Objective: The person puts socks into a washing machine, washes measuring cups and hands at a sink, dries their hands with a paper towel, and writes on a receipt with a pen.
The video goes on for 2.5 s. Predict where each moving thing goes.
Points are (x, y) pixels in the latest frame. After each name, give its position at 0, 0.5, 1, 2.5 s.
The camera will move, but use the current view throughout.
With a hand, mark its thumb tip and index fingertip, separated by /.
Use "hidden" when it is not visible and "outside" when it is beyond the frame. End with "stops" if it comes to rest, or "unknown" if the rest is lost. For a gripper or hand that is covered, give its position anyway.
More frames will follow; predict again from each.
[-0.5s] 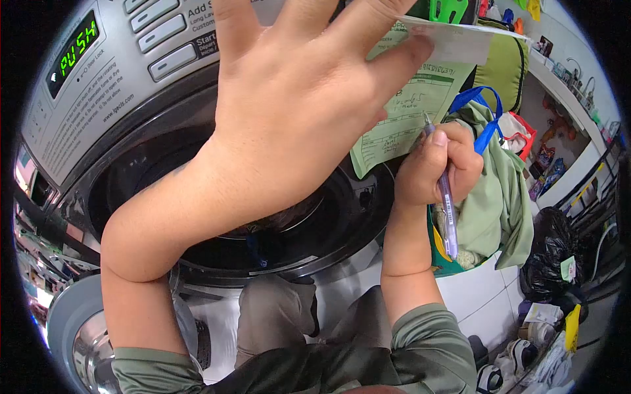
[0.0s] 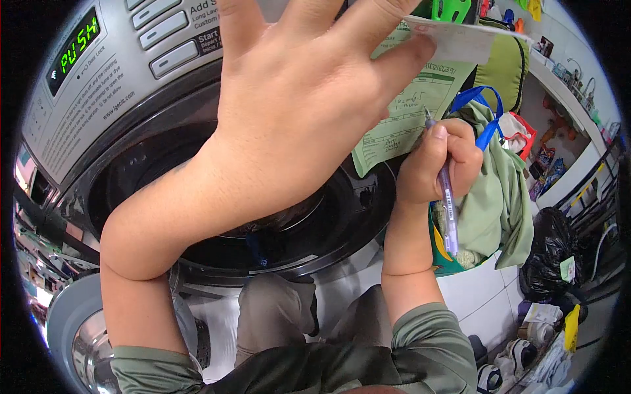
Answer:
purple pen: (446, 189) (454, 185) (452, 182) (437, 226)
right hand: (438, 126)/(444, 139) (447, 124)/(453, 139) (447, 124)/(452, 138) (423, 181)/(450, 189)

